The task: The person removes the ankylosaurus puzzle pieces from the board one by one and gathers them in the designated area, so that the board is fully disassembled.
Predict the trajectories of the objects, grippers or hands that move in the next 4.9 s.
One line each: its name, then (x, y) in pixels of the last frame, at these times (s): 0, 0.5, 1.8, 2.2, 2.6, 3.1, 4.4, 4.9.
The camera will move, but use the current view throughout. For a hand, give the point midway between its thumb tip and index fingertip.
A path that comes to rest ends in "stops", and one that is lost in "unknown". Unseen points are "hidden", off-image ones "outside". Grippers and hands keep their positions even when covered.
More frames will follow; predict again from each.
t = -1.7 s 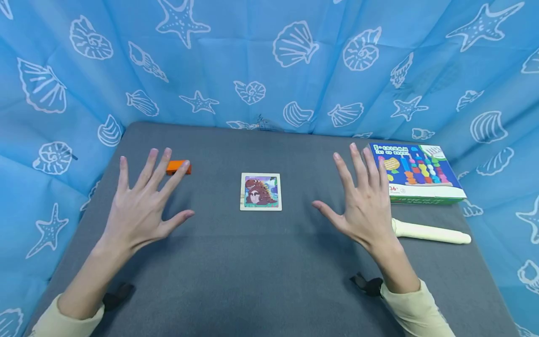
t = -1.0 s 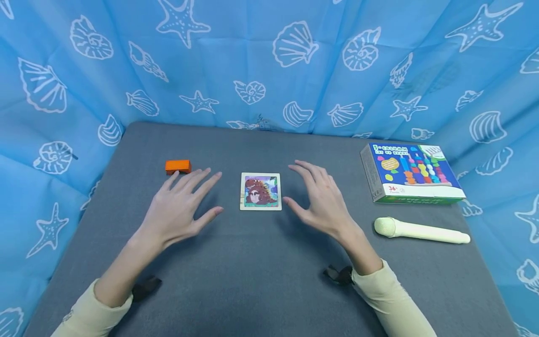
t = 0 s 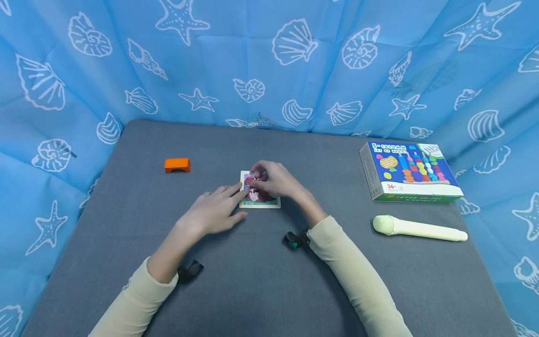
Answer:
purple and brown corner puzzle piece: (249, 179) (250, 178) (249, 176) (261, 176) (283, 171) (290, 172) hidden (291, 171)
right hand: (256, 179) (254, 179) (253, 178) (266, 176) (289, 171) (295, 169) (262, 180) (259, 179)

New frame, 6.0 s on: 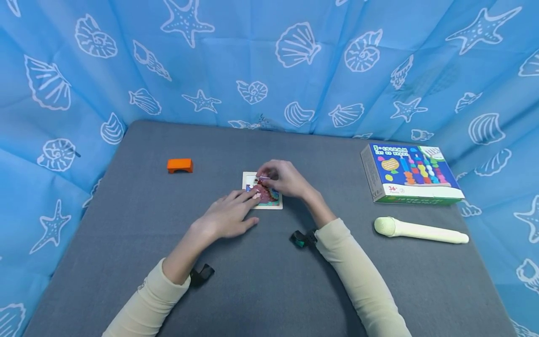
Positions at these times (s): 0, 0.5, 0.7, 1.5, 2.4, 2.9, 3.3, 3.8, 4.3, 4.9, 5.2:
purple and brown edge puzzle piece: (263, 178) (276, 175) (286, 173) (308, 172) hidden hidden (310, 174) stops
purple and green corner puzzle piece: (273, 181) (273, 181) (273, 181) (273, 181) (273, 181) (273, 181) (272, 181) (273, 180) (274, 179) (306, 175) (322, 174)
right hand: (265, 180) (282, 172) (292, 170) (313, 171) (301, 172) (277, 181) (274, 184) (275, 182) (279, 178) (313, 172) (329, 171)

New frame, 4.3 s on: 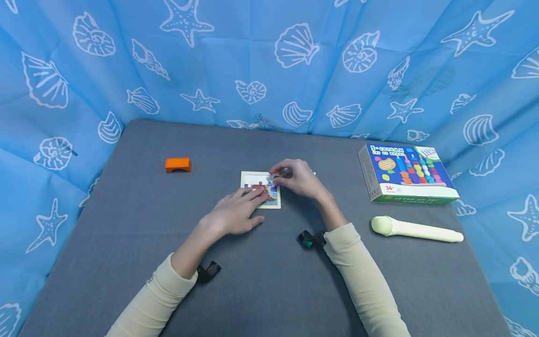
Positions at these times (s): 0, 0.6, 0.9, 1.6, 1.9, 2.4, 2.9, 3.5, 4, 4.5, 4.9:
purple and green corner puzzle piece: (273, 179) (304, 175) (320, 174) (323, 173) stops
blue puzzle piece with dinosaur face: (249, 186) (249, 186) (249, 186) (249, 186) (249, 186) (249, 186) (249, 186) (249, 189) (250, 187) (260, 187) (286, 187)
right hand: (277, 177) (311, 172) (326, 170) (329, 169) (324, 171) (294, 178) (262, 186) (252, 188) (254, 188) (267, 183) (291, 182)

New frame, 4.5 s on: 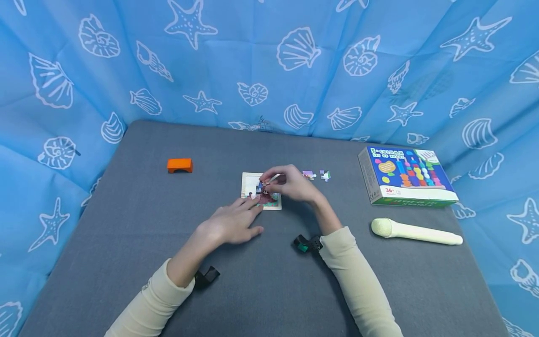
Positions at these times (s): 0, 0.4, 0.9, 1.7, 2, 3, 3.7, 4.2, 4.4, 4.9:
blue puzzle piece with dinosaur face: (261, 188) (287, 188) (293, 189) hidden hidden hidden (293, 190) stops
reddish brown center puzzle piece: (262, 189) (262, 189) (262, 189) (262, 189) (262, 189) (262, 189) (306, 188) (313, 190) (313, 190) hidden
right hand: (268, 185) (292, 184) (298, 188) (282, 186) (270, 188) (268, 186) (311, 184) (318, 185) (319, 185) (308, 185)

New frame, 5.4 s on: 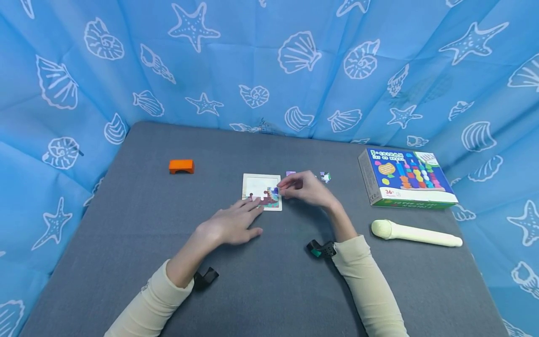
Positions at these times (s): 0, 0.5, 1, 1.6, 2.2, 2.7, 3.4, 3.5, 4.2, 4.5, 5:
blue puzzle piece with dinosaur spikes: (273, 192) (272, 193) (271, 191) (289, 191) (324, 190) (328, 191) stops
right hand: (285, 191) (275, 192) (275, 192) (293, 190) (329, 190) (333, 190) (317, 189) (310, 191) (266, 195) (259, 197) (257, 197)

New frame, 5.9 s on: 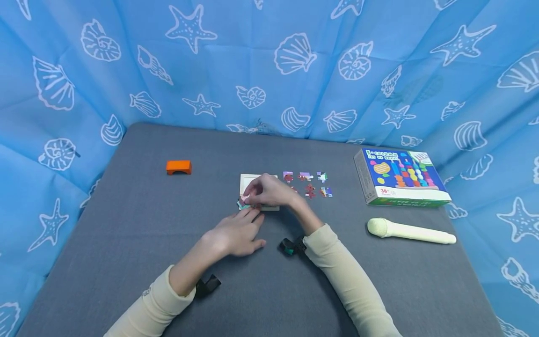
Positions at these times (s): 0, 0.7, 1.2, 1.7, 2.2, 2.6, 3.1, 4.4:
teal and brown corner puzzle piece: (244, 202) (243, 203) (253, 199) (280, 204) (293, 210) (293, 213) stops
right hand: (250, 200) (250, 203) (259, 194) (284, 199) (298, 206) (297, 208) (285, 201) (266, 197)

